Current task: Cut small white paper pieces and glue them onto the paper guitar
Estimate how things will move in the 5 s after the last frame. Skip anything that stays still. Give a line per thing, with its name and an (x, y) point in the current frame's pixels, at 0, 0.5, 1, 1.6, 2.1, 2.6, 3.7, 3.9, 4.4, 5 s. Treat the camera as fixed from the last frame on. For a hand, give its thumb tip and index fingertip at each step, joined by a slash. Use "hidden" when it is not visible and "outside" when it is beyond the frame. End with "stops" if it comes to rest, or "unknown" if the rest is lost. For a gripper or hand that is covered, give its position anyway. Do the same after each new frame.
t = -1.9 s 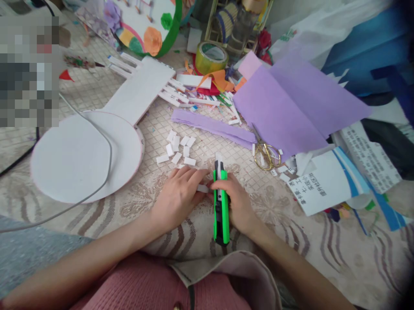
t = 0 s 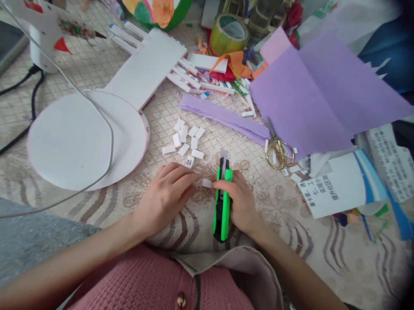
green utility knife: (223, 199) (223, 198) (273, 202) (278, 198) (286, 215) (243, 251) (219, 251) (218, 250) (220, 249) (215, 252)
white paper strip: (204, 183) (209, 184) (220, 183) (217, 183) (223, 185) (224, 186) (221, 187) stops
left hand: (196, 185)/(202, 179) (200, 203)/(213, 193) (205, 196)/(213, 191) (208, 191)/(215, 186) (206, 191)/(215, 187) (203, 191)/(218, 184) (204, 184)/(216, 182) stops
right hand: (217, 190)/(209, 186) (217, 189)/(209, 186) (252, 195)/(247, 180) (240, 188)/(238, 172) (247, 197)/(248, 183) (219, 214)/(230, 196) (213, 211)/(214, 196) (213, 211)/(213, 195) (213, 212)/(213, 195) (213, 209)/(211, 198)

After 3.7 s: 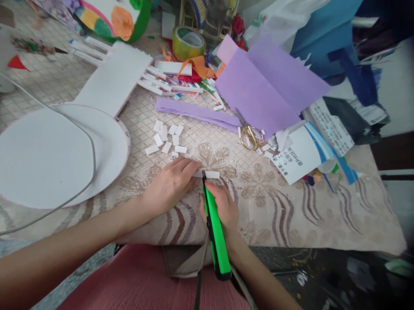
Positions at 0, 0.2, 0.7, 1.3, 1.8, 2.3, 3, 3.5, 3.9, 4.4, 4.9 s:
green utility knife: (215, 228) (215, 228) (216, 227) (213, 230) (213, 235) (224, 233) (221, 226) (226, 231) (226, 228) (224, 230) (225, 232)
right hand: (204, 196)/(202, 183) (204, 197)/(202, 182) (205, 198)/(202, 182) (204, 195)/(200, 185) (203, 199)/(201, 189) (207, 198)/(209, 187) (208, 193)/(210, 180) (208, 197)/(212, 183) (209, 194)/(212, 181) (207, 195)/(208, 182) (207, 197)/(207, 184)

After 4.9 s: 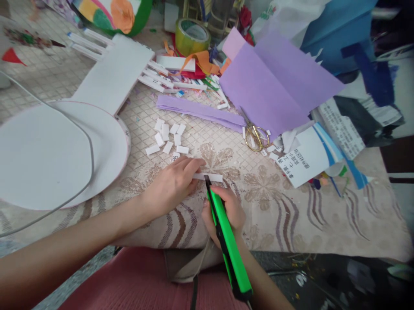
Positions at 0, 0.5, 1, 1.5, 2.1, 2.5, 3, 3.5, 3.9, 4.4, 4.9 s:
green utility knife: (228, 239) (227, 237) (224, 236) (223, 234) (223, 235) (218, 234) (218, 241) (251, 225) (241, 206) stops
white paper strip: (208, 177) (208, 177) (208, 177) (209, 177) (208, 176) (209, 177) (210, 178) (214, 179) (214, 179) (216, 182) (215, 183)
small white paper rectangle: hidden hidden hidden hidden hidden hidden hidden (198, 176) (189, 173) (201, 179) hidden
left hand: (192, 177)/(204, 167) (193, 177)/(205, 167) (192, 177)/(206, 167) (191, 177)/(205, 168) (192, 177)/(205, 168) (191, 177)/(205, 168) (191, 177)/(203, 170) (191, 175)/(203, 164) (182, 174)/(192, 162) (197, 178)/(206, 168) (208, 182)/(216, 176)
right hand: (209, 200)/(210, 187) (209, 199)/(210, 186) (208, 199)/(208, 186) (208, 197)/(208, 184) (206, 198)/(208, 186) (205, 197)/(204, 184) (204, 201)/(203, 190) (228, 192)/(234, 174) (221, 183)/(218, 172) (220, 186)/(217, 175) (219, 187)/(216, 175)

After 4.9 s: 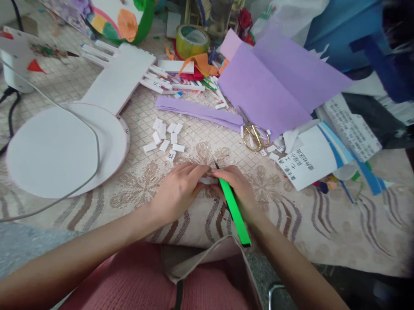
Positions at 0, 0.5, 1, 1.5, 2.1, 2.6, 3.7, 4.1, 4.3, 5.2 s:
green utility knife: (234, 208) (230, 208) (230, 208) (229, 208) (227, 207) (228, 208) (258, 226) (236, 247) (236, 238) (233, 245)
left hand: (201, 180)/(209, 173) (202, 179)/(210, 171) (201, 179)/(207, 173) (196, 180)/(204, 164) (186, 188)/(197, 184) (191, 185)/(199, 177) (198, 179)/(199, 184) stops
right hand: (213, 185)/(209, 173) (212, 184)/(206, 173) (211, 185)/(206, 173) (210, 183)/(204, 173) (209, 184)/(204, 171) (209, 185)/(204, 172) (232, 197)/(231, 177) (215, 206)/(212, 191) (216, 201)/(218, 186) (214, 205)/(215, 189)

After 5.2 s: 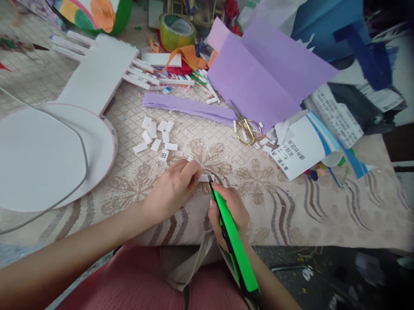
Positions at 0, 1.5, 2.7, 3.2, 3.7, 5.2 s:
green utility knife: (233, 240) (223, 246) (234, 241) (228, 241) (222, 239) (236, 244)
white paper strip: (206, 178) (206, 179) (206, 178) (206, 178) (206, 178) (195, 183)
left hand: (195, 175)/(196, 182) (195, 178)/(196, 182) (193, 177)/(196, 182) (193, 176)/(195, 182) (196, 176)/(196, 183) (187, 184)/(188, 187)
right hand: (212, 202)/(211, 186) (209, 204)/(207, 191) (214, 201)/(214, 187) (211, 201)/(211, 186) (208, 199)/(208, 185) (210, 209)/(202, 193)

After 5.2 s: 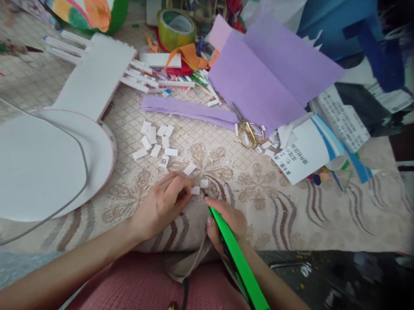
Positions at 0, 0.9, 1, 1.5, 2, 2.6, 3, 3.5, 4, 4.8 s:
green utility knife: (237, 256) (232, 255) (244, 255) (258, 222) (255, 210) (256, 202) (270, 201) (228, 186) (232, 188) (238, 193)
white paper strip: (195, 190) (196, 190) (195, 190) (194, 190) (196, 187) (196, 186) (196, 186) (196, 190) (183, 177) hidden
tiny white paper square: (204, 183) (206, 188) (217, 167) (217, 167) (217, 167) (217, 167) (217, 167) (217, 168) hidden hidden
left hand: (188, 192)/(189, 195) (188, 191)/(190, 194) (189, 191)/(190, 194) (189, 193)/(191, 192) (187, 198)/(198, 191) (189, 196)/(197, 191) (189, 196)/(199, 191) (187, 196)/(197, 187) (180, 181)/(186, 172) (186, 167)/(193, 156)
right hand: (211, 217)/(203, 201) (209, 219)/(201, 205) (214, 221)/(209, 208) (229, 196)/(233, 173) (221, 198)/(216, 178) (218, 193)/(208, 184) (228, 194)/(215, 186) (222, 174)/(216, 163) unknown

